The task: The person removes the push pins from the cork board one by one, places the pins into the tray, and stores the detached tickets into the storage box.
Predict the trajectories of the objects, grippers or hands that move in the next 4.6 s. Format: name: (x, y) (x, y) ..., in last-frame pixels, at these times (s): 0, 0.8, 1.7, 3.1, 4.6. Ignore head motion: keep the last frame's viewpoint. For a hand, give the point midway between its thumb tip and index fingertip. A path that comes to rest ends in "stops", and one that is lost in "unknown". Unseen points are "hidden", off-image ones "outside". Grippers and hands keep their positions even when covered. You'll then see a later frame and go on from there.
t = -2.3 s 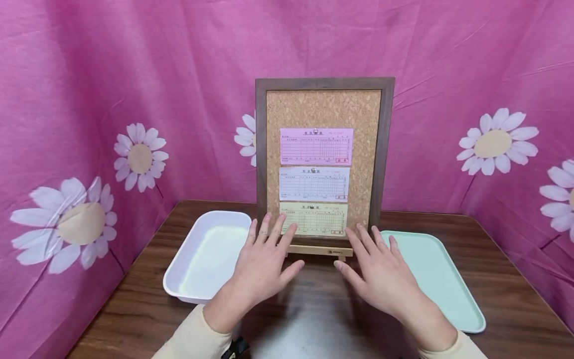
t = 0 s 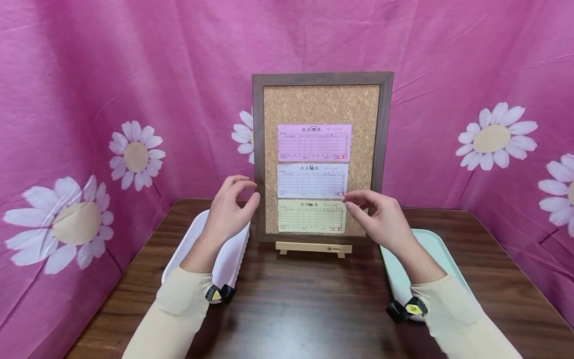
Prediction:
left hand: (261, 191) (265, 179) (275, 172) (287, 163) (286, 147)
right hand: (353, 202) (346, 184) (340, 170) (322, 152) (322, 137)

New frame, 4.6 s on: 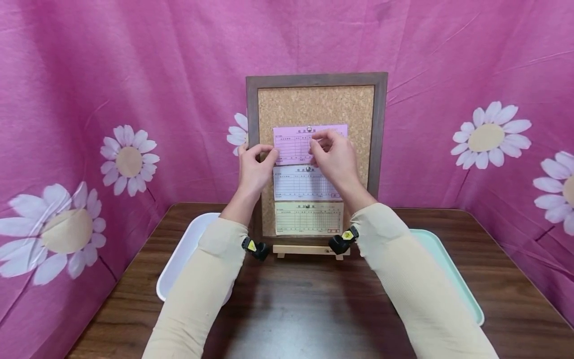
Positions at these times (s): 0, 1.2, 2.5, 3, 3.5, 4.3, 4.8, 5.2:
pink ticket: (309, 145) (308, 145) (307, 146) (305, 146) (307, 146) (297, 144) (289, 145) (285, 145)
push pin: (309, 129) (310, 129) (310, 129) (309, 129) (310, 129) (316, 136) (319, 140) (325, 139)
left hand: (282, 149) (281, 147) (281, 146) (281, 146) (281, 146) (268, 146) (260, 146) (256, 148)
right hand: (318, 139) (317, 127) (315, 128) (316, 128) (318, 128) (324, 137) (327, 141) (332, 139)

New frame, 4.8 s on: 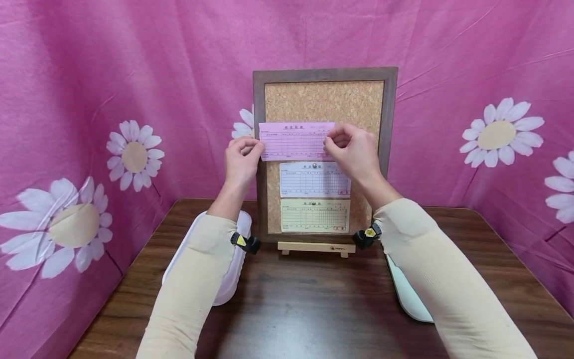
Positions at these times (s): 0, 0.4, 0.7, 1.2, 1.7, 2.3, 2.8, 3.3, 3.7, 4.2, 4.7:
pink ticket: (297, 142) (293, 142) (289, 142) (281, 144) (273, 150) (263, 153) (252, 161) (241, 163) (236, 167) (230, 171) (222, 177)
push pin: (327, 137) (333, 135) (340, 135) (351, 138) (365, 151) (381, 163) (398, 177) (405, 188) (414, 197) (421, 203) (422, 214)
left hand: (267, 143) (263, 144) (259, 144) (251, 146) (243, 148) (233, 152) (223, 160) (213, 165) (207, 170) (201, 175) (192, 180)
right hand: (335, 138) (341, 136) (346, 136) (361, 139) (375, 150) (392, 164) (408, 178) (417, 192) (425, 200) (433, 206) (435, 218)

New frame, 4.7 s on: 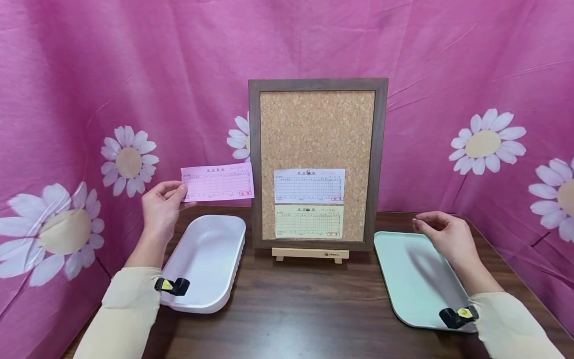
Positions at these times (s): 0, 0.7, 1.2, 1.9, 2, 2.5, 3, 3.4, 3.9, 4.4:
pink ticket: (217, 182) (209, 194) (208, 211) (207, 229) (207, 229) (208, 240) (209, 247) (209, 248) (214, 250) (214, 250)
push pin: (413, 219) (414, 230) (414, 234) (410, 241) (410, 241) (410, 241) (410, 241) (410, 243) stops
left hand: (187, 185) (179, 196) (180, 208) (182, 223) (183, 224) (186, 229) (187, 231) (186, 231) (191, 223) (197, 219)
right hand: (426, 223) (426, 232) (425, 238) (420, 245) (420, 245) (419, 245) (420, 244) (420, 243) (425, 238) (429, 232)

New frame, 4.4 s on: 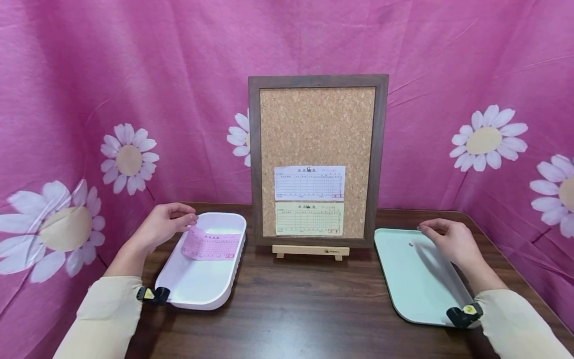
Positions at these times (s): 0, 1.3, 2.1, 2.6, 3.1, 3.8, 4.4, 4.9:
left hand: (198, 216) (221, 204) (236, 202) (247, 200) (256, 200) (265, 202) (270, 204) (272, 204)
right hand: (430, 229) (419, 215) (408, 206) (396, 203) (384, 201) (369, 199) (356, 199) (350, 199)

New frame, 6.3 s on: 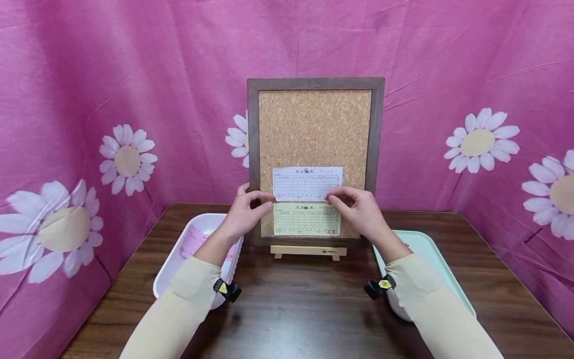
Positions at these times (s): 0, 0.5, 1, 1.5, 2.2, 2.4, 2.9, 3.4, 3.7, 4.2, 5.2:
left hand: (277, 202) (278, 195) (277, 190) (282, 186) stops
right hand: (335, 198) (332, 196) (325, 191) (323, 183) (316, 173) stops

